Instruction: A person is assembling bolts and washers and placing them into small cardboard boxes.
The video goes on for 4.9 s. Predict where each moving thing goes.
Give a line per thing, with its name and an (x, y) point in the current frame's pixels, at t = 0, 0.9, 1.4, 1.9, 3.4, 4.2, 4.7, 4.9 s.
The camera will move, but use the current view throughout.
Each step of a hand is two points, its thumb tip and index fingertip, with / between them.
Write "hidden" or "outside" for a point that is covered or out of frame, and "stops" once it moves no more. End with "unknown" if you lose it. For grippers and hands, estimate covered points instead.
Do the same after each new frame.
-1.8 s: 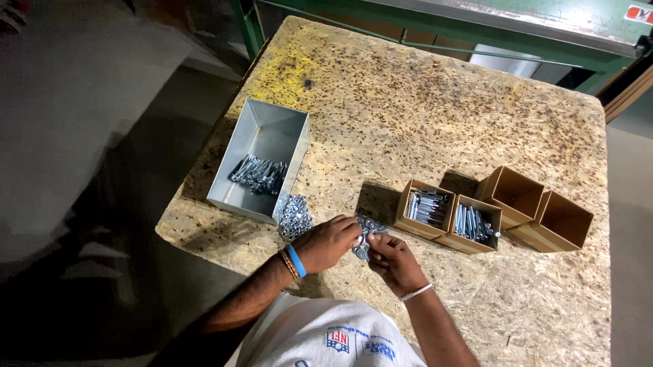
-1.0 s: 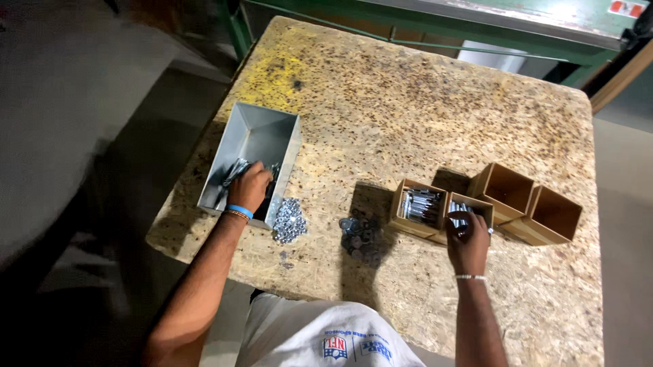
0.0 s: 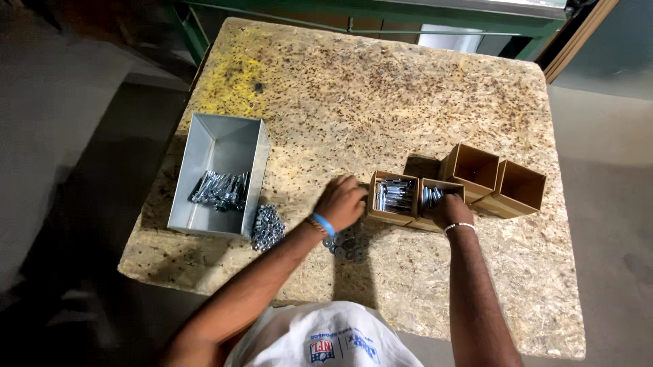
steel bolt: hidden hidden (379, 224) (367, 242) (352, 268) (339, 285) (324, 281) (330, 276)
steel anchor sleeve: hidden (375, 188) (342, 225) (346, 243) (352, 268) (339, 285) (324, 283) (332, 277)
flat steel washer: hidden hidden hidden hidden (339, 254) (337, 277) (315, 277) (319, 272)
left hand: (361, 202)/(364, 197) (380, 190)/(380, 180) (358, 231)/(356, 220) (358, 249)/(359, 238) (332, 264)/(338, 258) (287, 242)/(288, 239) (307, 284)/(308, 266) (313, 281)/(309, 264)
right hand: (425, 210)/(437, 210) (427, 213)/(429, 213) (396, 225)/(386, 219) (370, 244)/(357, 234) (345, 256)/(345, 260) (341, 283)/(342, 285) (321, 282)/(322, 283) (323, 276)/(323, 276)

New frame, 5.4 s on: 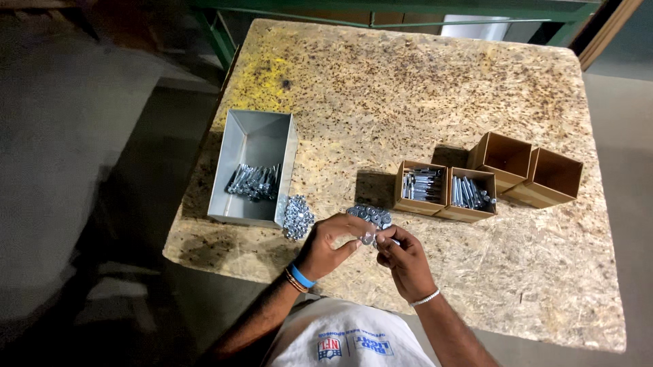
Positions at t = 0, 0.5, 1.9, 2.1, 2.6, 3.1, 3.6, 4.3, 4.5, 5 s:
steel bolt: (385, 240) (395, 221) (326, 231) (232, 181) hidden hidden hidden hidden hidden hidden
steel anchor sleeve: (388, 241) (398, 222) (326, 231) hidden hidden hidden hidden hidden hidden hidden
flat steel washer: (369, 238) (380, 219) hidden hidden hidden hidden hidden hidden hidden hidden
small steel nut: (365, 238) (377, 218) hidden hidden hidden hidden hidden hidden hidden hidden
steel bolt: hidden hidden hidden hidden hidden hidden hidden (437, 228) (422, 222) (395, 233)
steel anchor sleeve: hidden hidden hidden hidden hidden hidden hidden (420, 189) (390, 204) (375, 234)
left hand: (366, 242)/(371, 228) (371, 217)/(380, 216) (309, 236)/(311, 227) (245, 198)/(249, 193) (220, 182)/(226, 181) (328, 206)/(329, 211) (412, 191)/(409, 188) (414, 191)/(414, 187) (382, 206)/(385, 200) (374, 234)/(375, 227)
right hand: (380, 239)/(379, 242) (382, 221)/(383, 222) (344, 239)/(341, 227) (358, 223)/(361, 213) (453, 219)/(460, 217) (481, 196)/(492, 193) (486, 190)/(493, 192) (455, 233)/(445, 227) (436, 228)/(430, 216) (402, 238)/(392, 230)

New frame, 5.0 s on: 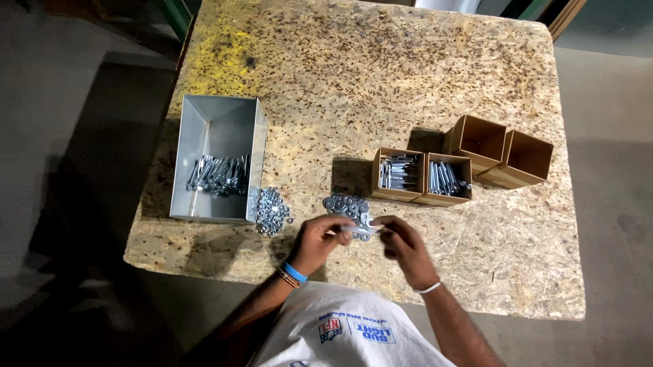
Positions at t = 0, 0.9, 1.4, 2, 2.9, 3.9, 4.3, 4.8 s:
steel bolt: (375, 227) (381, 240) (386, 236) (367, 226) (367, 236) (373, 227) stops
steel anchor sleeve: (355, 229) (381, 240) (386, 236) (367, 227) (367, 237) (377, 230) stops
left hand: (353, 230)/(354, 222) (354, 212)/(346, 197) (340, 203)/(339, 209) (365, 219)/(366, 215) (301, 222)/(299, 219) (353, 228)/(356, 218) (354, 223)/(351, 218) (353, 225)/(356, 221)
right hand: (382, 232)/(372, 224) (386, 246)/(384, 242) (391, 242)/(384, 230) (369, 221)/(367, 220) (364, 236)/(366, 235) (361, 229)/(361, 226) (357, 226)/(360, 222) (359, 224)/(361, 221)

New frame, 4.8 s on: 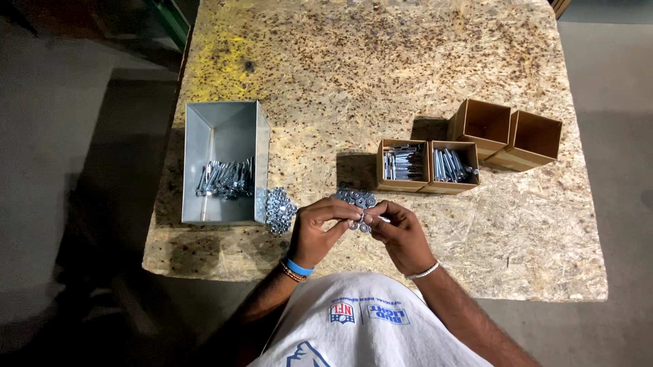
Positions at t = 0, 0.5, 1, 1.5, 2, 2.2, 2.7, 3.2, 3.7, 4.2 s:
steel bolt: (377, 217) (377, 217) (372, 216) (340, 228) (252, 205) hidden hidden hidden hidden hidden
steel anchor sleeve: (382, 218) (381, 218) (376, 217) (340, 228) (252, 207) hidden hidden hidden hidden hidden
steel bolt: hidden hidden hidden hidden hidden hidden hidden hidden (472, 211) (428, 207)
left hand: (357, 220)/(359, 216) (351, 218)/(350, 216) (346, 219)/(352, 218) (335, 230)/(331, 235) (258, 206)/(257, 196) (209, 187)/(206, 180) (249, 176)/(255, 176) (384, 168)/(383, 170) (406, 172)/(406, 163) (377, 198)/(378, 189)
right hand: (364, 218)/(365, 216) (361, 219)/(363, 215) (357, 220)/(361, 215) (346, 228)/(350, 233) (343, 206)/(346, 188) (407, 176)/(411, 165) (456, 170)/(459, 166) (471, 167)/(481, 164) (478, 213)/(466, 198) (424, 209)/(426, 203)

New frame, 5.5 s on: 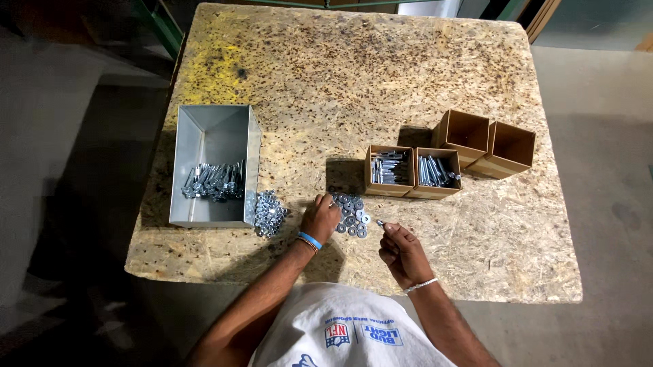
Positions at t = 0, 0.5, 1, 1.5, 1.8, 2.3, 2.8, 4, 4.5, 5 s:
steel bolt: (385, 225) (366, 224) (353, 218) (352, 222) (363, 222) (370, 225) (369, 224) (317, 236) (193, 172) hidden
steel anchor sleeve: (385, 225) (366, 224) (353, 218) (352, 222) (366, 224) (374, 227) (373, 226) (317, 236) hidden hidden
flat steel washer: hidden (342, 209) (350, 209) (348, 216) (350, 219) (355, 221) (356, 221) hidden hidden hidden
small steel nut: hidden hidden hidden hidden (338, 215) (350, 221) (350, 222) hidden hidden hidden
left hand: (337, 212)/(333, 213) (342, 210)/(344, 206) (311, 222)/(315, 212) (291, 211)/(289, 211) (342, 221)/(337, 204) (353, 225)/(351, 214) (345, 225)/(351, 219) (308, 242)/(307, 230) (209, 184)/(207, 178) (224, 187)/(230, 181)
right hand: (385, 229)/(386, 232) (365, 224)/(364, 225) (354, 215)/(355, 221) (355, 220)/(355, 222) (357, 222)/(354, 222) (359, 226)/(358, 224) (357, 225)/(357, 223) (320, 233)/(328, 238) (362, 197)/(365, 189) (449, 175)/(450, 170)

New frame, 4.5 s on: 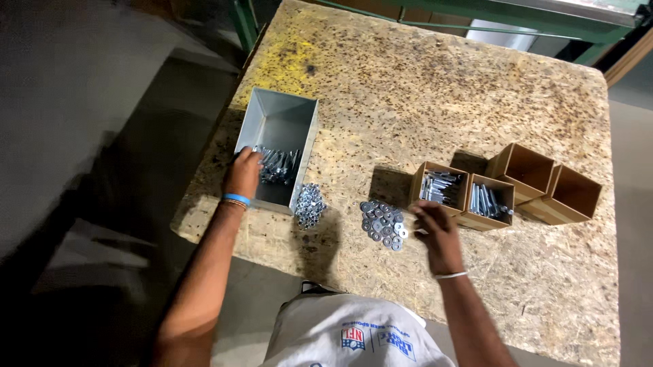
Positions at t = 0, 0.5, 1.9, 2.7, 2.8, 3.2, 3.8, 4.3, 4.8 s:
steel bolt: hidden hidden (473, 231) (423, 234) (429, 236) (429, 243) (412, 233) (393, 224) (404, 223)
steel anchor sleeve: hidden hidden (432, 207) (423, 234) (429, 236) (429, 243) (412, 233) (393, 224) (404, 223)
flat steel washer: hidden hidden hidden hidden hidden hidden (381, 212) (393, 212) (401, 216)
left hand: (265, 167)/(264, 161) (281, 172)/(288, 168) (427, 206)/(422, 197) (390, 221)/(388, 212) (375, 219)/(374, 210) (371, 216)/(371, 212) (382, 210)/(382, 212) (393, 221)/(396, 214) (325, 188)/(320, 183)
right hand: (414, 212)/(417, 205) (502, 211)/(505, 206) (474, 230)/(475, 229) (429, 235)/(422, 233) (434, 238)/(427, 236) (433, 241)/(428, 240) (411, 232)/(409, 231) (397, 219)/(395, 220) (410, 220)/(406, 222)

